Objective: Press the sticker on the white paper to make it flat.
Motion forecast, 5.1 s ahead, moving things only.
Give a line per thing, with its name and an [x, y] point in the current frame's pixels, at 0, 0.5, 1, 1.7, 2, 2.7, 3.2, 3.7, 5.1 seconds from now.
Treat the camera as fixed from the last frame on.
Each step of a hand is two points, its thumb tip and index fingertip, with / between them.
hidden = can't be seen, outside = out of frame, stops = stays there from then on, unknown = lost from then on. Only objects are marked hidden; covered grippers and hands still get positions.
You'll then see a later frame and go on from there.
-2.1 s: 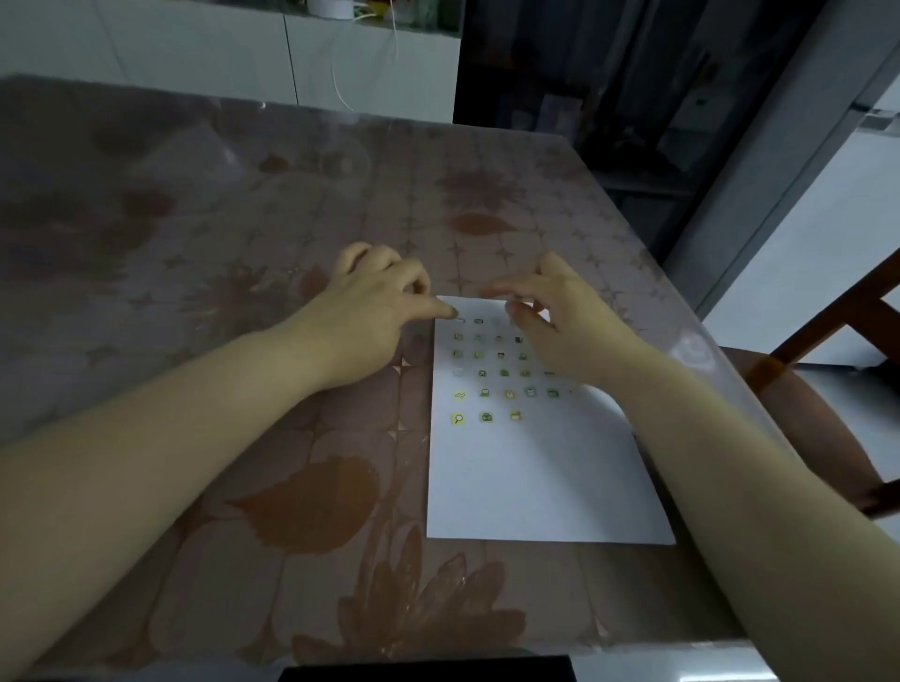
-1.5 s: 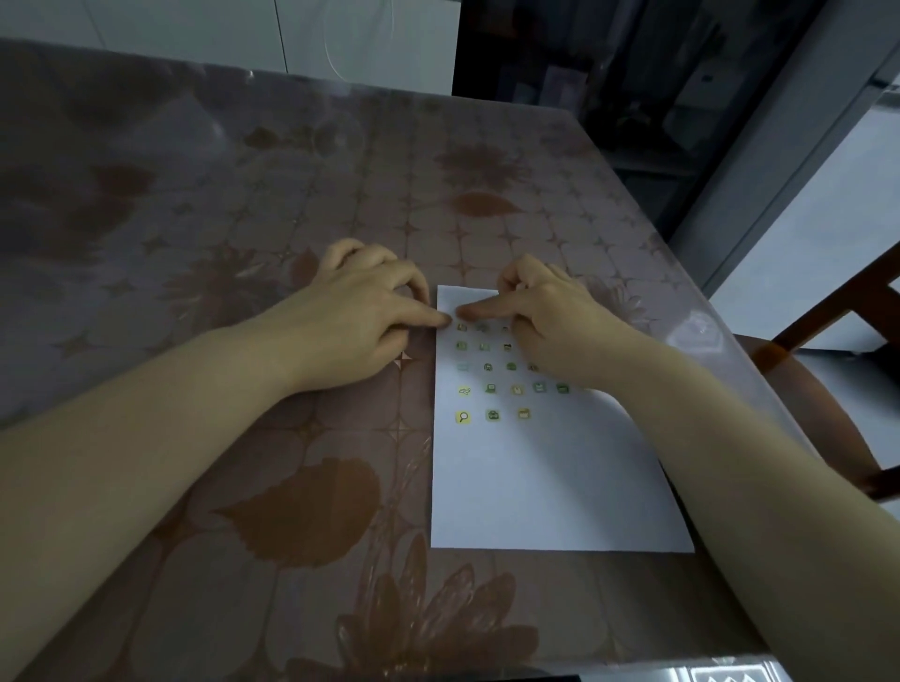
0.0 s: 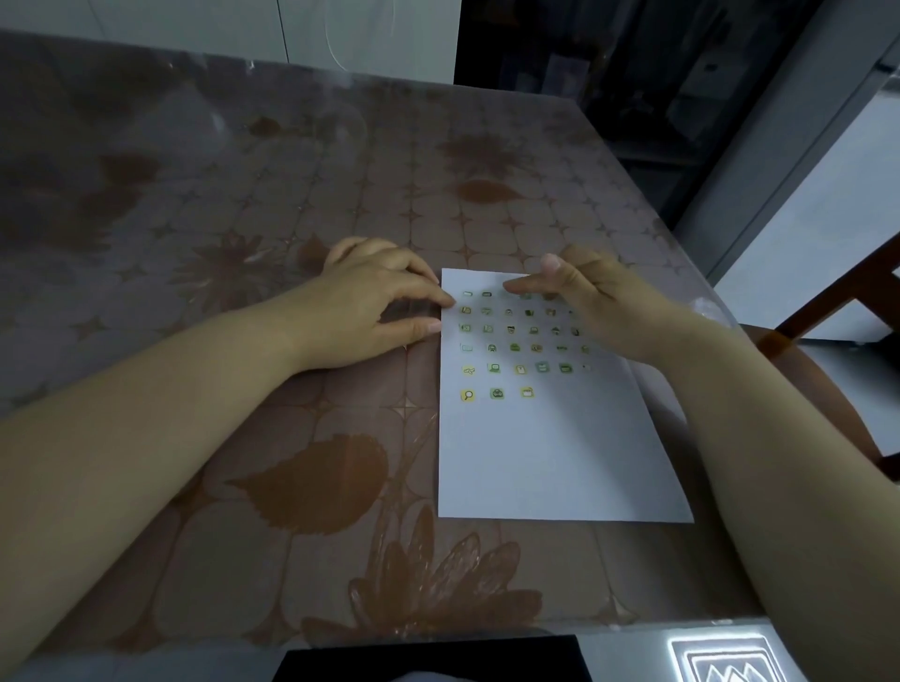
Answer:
right hand: [545, 254]/[501, 280] [565, 234]/[555, 275] [543, 267]/[523, 296] [554, 281]/[551, 313] [604, 255]/[590, 294] [575, 247]/[570, 288] [483, 298]/[448, 294] [509, 288]/[474, 291] [521, 297]/[497, 314]

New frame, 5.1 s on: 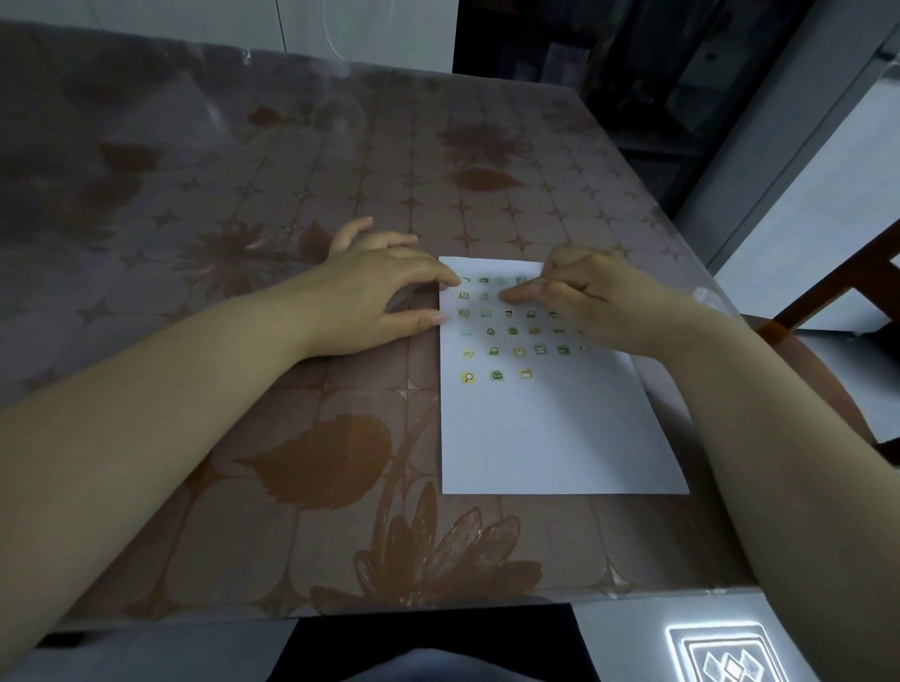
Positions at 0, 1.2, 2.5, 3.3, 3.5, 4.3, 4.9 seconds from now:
left hand: [445, 315]/[465, 276] [447, 313]/[466, 285] [419, 302]/[458, 299] [417, 293]/[450, 295] [420, 294]/[450, 297] [433, 303]/[449, 298] [452, 309]/[464, 284]
right hand: [521, 281]/[497, 300] [578, 258]/[555, 285] [511, 294]/[470, 290] [497, 303]/[474, 313] [522, 279]/[485, 293] [563, 312]/[522, 285] [563, 330]/[524, 309]

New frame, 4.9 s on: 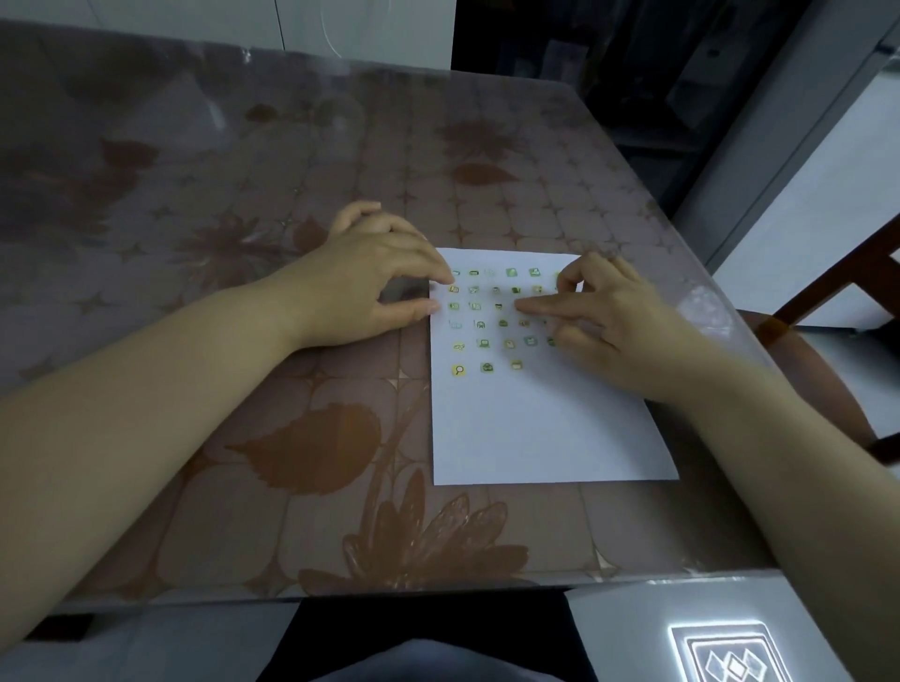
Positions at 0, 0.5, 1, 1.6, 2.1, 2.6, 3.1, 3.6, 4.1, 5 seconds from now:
left hand: [442, 299]/[455, 275] [443, 308]/[453, 279] [444, 310]/[452, 285] [444, 308]/[453, 286] [434, 295]/[452, 286] [422, 290]/[450, 283] [422, 291]/[453, 281] [429, 293]/[454, 286] [432, 296]/[455, 285] [438, 313]/[456, 288]
right hand: [553, 320]/[516, 300] [578, 298]/[544, 282] [565, 313]/[535, 301] [613, 294]/[559, 296] [558, 302]/[513, 272] [498, 312]/[450, 306] [532, 307]/[482, 310] [589, 290]/[518, 289] [606, 293]/[526, 291] [622, 290]/[549, 302]

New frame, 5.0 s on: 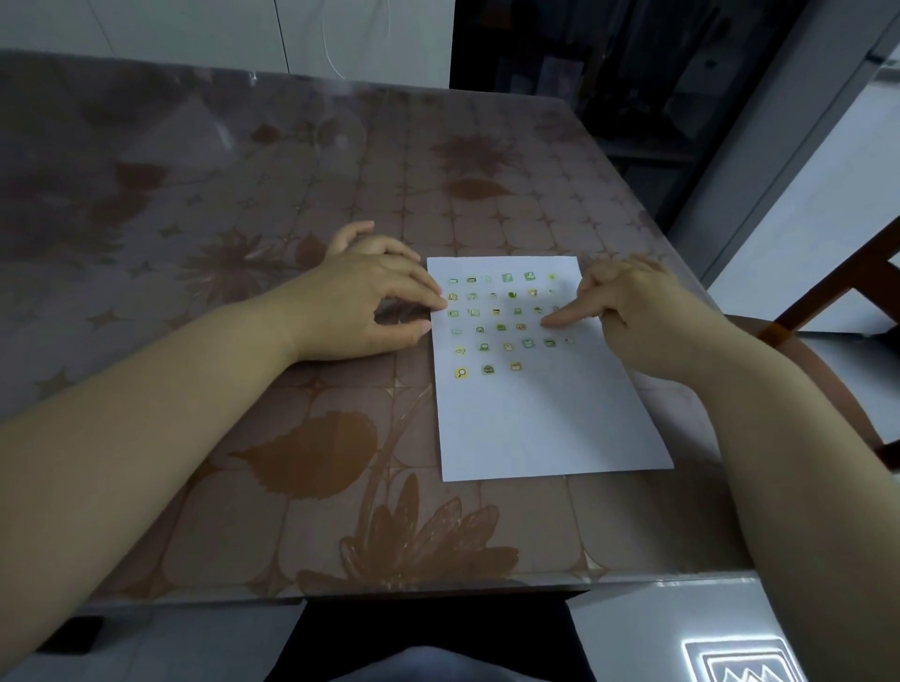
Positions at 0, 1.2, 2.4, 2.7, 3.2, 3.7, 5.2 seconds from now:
right hand: [612, 299]/[542, 312] [541, 323]/[466, 330] [606, 311]/[533, 331] [606, 305]/[532, 329] [627, 306]/[553, 329] [629, 302]/[554, 320] [561, 337]/[483, 369]

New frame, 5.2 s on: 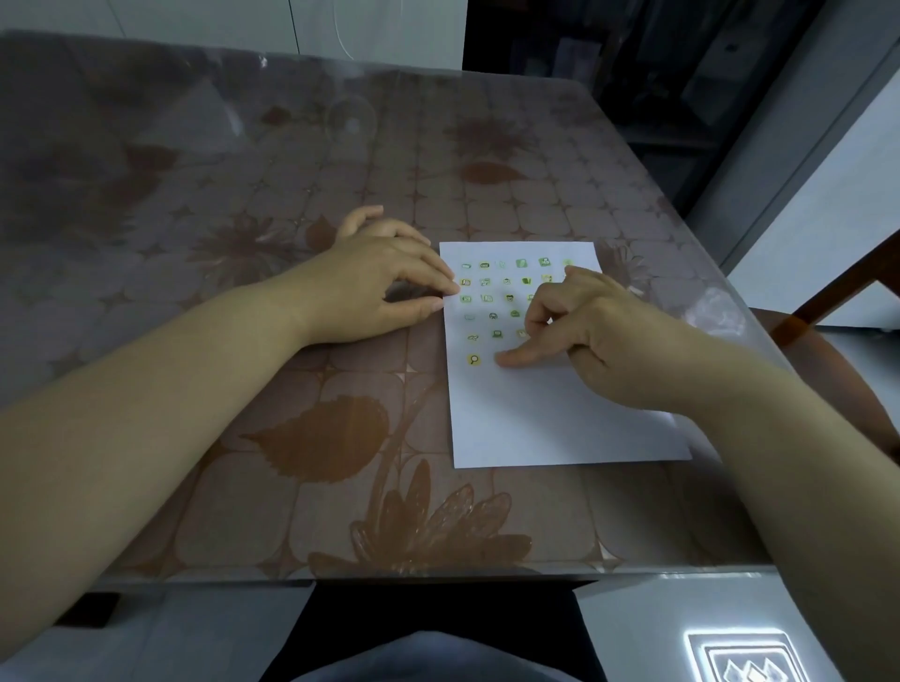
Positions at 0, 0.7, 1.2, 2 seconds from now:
white paper with stickers: [543, 350] [527, 342] stops
right hand: [577, 324]/[495, 355] [576, 324]/[510, 340] [553, 334]/[500, 332] [534, 339]/[502, 340]

